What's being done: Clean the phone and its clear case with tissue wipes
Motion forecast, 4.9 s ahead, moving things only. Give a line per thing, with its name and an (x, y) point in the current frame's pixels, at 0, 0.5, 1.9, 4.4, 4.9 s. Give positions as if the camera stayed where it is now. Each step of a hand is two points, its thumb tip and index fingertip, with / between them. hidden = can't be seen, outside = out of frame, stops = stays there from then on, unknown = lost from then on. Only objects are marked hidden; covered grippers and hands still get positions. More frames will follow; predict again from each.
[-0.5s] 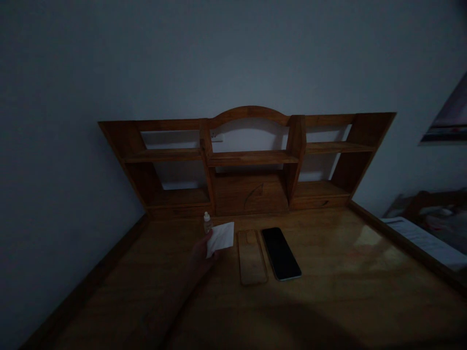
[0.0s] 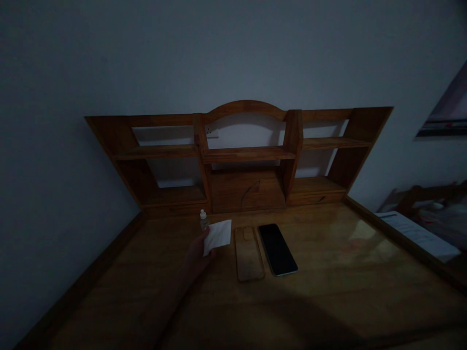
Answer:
white tissue wipe: (226, 236) (236, 237) (239, 234) (246, 240) (270, 218)

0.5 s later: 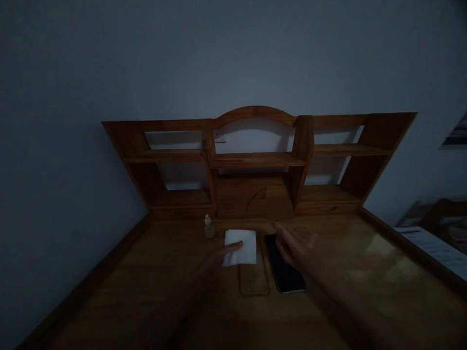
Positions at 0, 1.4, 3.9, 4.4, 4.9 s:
white tissue wipe: (240, 247) (244, 244) (251, 251) (277, 229) (275, 231)
clear phone case: (253, 269) (253, 269) (253, 269) (253, 269) (252, 259)
left hand: (239, 245)/(241, 239) (241, 261)/(248, 236) (250, 251)/(252, 247) (246, 251)/(241, 234) (243, 249)/(235, 229)
right hand: (280, 241)/(269, 230) (268, 254)/(257, 245) (259, 250)/(256, 256) (283, 229)/(277, 233) (280, 233)/(274, 234)

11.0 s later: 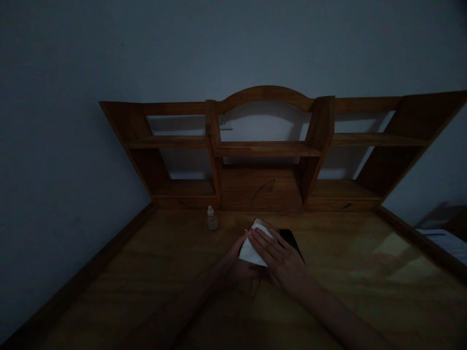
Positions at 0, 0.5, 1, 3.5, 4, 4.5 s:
white tissue wipe: (255, 244) (259, 244) (257, 244) (250, 260) (245, 276) (248, 277)
clear phone case: (254, 267) (257, 269) (257, 268) hidden hidden (247, 247)
right hand: (268, 262)/(250, 239) (271, 260)/(256, 234) (268, 262)/(251, 238) (257, 280)/(236, 265) (252, 299)/(231, 289) (261, 292)/(243, 296)

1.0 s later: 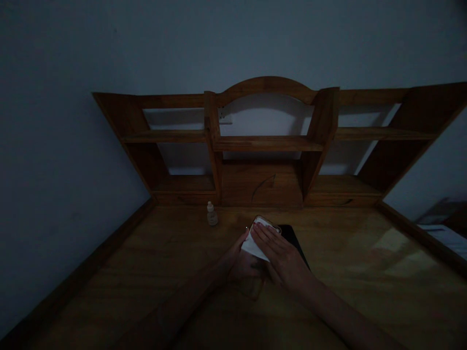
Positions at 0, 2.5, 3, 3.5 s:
white tissue wipe: (258, 240) (250, 256) (246, 272) (249, 273)
clear phone case: (258, 263) hidden hidden (247, 243)
right hand: (269, 257)/(252, 233) (257, 275)/(237, 261) (253, 294)/(232, 285) (261, 288)/(244, 291)

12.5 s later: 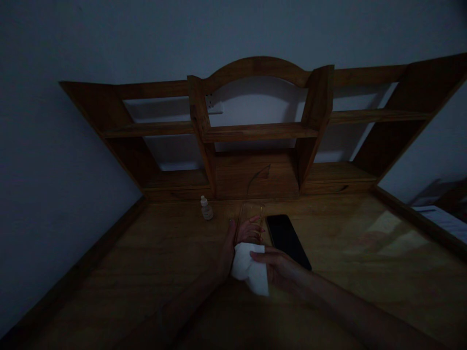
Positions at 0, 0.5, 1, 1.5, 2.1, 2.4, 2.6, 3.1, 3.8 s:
white tissue wipe: (251, 267) (255, 257) (261, 244) (265, 235) (292, 207) (257, 223) (257, 222) (259, 223) (262, 222)
clear phone case: (249, 235) (249, 234) (252, 242) (255, 250) (250, 250) (250, 254) (251, 253) (250, 250) (254, 254)
right hand: (251, 255)/(243, 251) (256, 247)/(247, 241) (262, 236)/(253, 230) (269, 228)/(259, 224) (298, 210)/(293, 203) (271, 237)/(255, 219) (267, 239)/(254, 219) (266, 241)/(258, 220) (273, 234)/(266, 223)

